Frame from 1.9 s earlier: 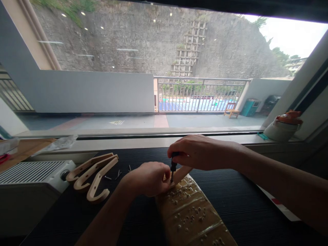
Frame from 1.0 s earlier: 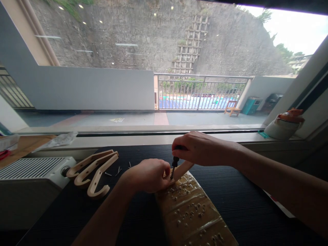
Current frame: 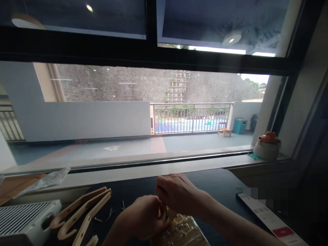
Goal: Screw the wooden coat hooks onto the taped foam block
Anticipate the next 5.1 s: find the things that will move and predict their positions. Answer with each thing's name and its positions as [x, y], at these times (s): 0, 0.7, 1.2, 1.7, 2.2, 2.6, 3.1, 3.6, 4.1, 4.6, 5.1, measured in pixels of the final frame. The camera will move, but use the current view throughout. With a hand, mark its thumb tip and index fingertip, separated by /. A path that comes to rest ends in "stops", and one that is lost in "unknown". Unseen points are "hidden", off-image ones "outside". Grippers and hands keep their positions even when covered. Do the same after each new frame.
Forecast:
black-handled screwdriver: [166, 207] [167, 202] stops
left hand: [163, 218]/[159, 227] [162, 220]/[162, 224] [163, 220]/[164, 224] [163, 220]/[164, 224] [164, 221]/[163, 224] [164, 219]/[163, 223] [164, 219]/[163, 221] [164, 221]/[163, 221] [165, 220]/[163, 224] stops
right hand: [160, 187]/[164, 192] [164, 182]/[166, 187] [162, 182]/[165, 186] [162, 181]/[165, 186] [162, 182]/[166, 186] [163, 183]/[166, 186] [162, 182]/[166, 186] [163, 181]/[167, 186] [163, 181]/[167, 186] [163, 182]/[167, 187] [160, 189]/[168, 192]

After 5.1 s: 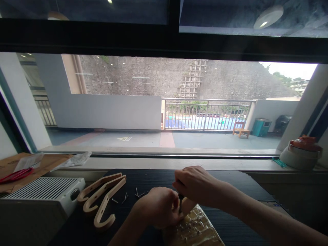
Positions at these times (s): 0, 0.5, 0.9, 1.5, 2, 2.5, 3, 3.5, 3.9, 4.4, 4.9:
left hand: [178, 213]/[175, 218] [178, 213]/[176, 217] [177, 212]/[175, 217] [178, 213]/[177, 216] [178, 214]/[175, 218] [177, 211]/[174, 218] [178, 213]/[172, 218] [178, 214]/[172, 218] [175, 225]/[175, 219] [173, 220]/[178, 217] [175, 212]/[175, 211]
right hand: [175, 183]/[183, 187] [181, 189]/[184, 191] [180, 185]/[183, 186] [180, 182]/[183, 184] [179, 184]/[179, 185] [179, 185]/[181, 187] [178, 180]/[180, 182] [175, 176]/[177, 183] [179, 184]/[185, 190] [176, 181]/[180, 186] [179, 181]/[185, 186]

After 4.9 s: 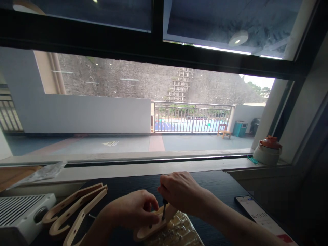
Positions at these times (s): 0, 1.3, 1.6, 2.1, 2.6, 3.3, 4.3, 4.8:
wooden coat hook: [165, 219] [169, 214] stops
left hand: [157, 219]/[158, 218] [155, 227]/[159, 221] [157, 227]/[159, 221] [157, 223]/[159, 222] [157, 225]/[159, 221] [158, 224]/[159, 221] stops
right hand: [161, 186]/[168, 190] [166, 194]/[164, 189] stops

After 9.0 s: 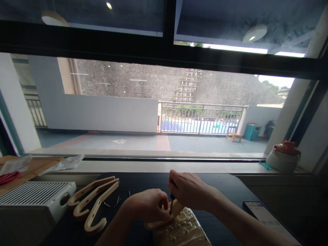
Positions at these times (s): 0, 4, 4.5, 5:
black-handled screwdriver: [172, 197] [178, 193] stops
right hand: [173, 184]/[173, 185] [177, 184]/[177, 186] [179, 184]/[181, 190] [182, 191]/[179, 193]

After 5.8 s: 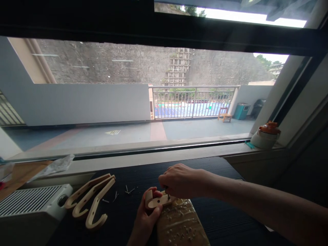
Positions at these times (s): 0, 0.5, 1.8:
black-handled screwdriver: [167, 191] [182, 171] [186, 178]
left hand: [160, 202]/[155, 189] [161, 203]/[155, 188] [163, 205]/[160, 198]
right hand: [167, 190]/[166, 188] [182, 169]/[182, 172] [189, 176]/[191, 175]

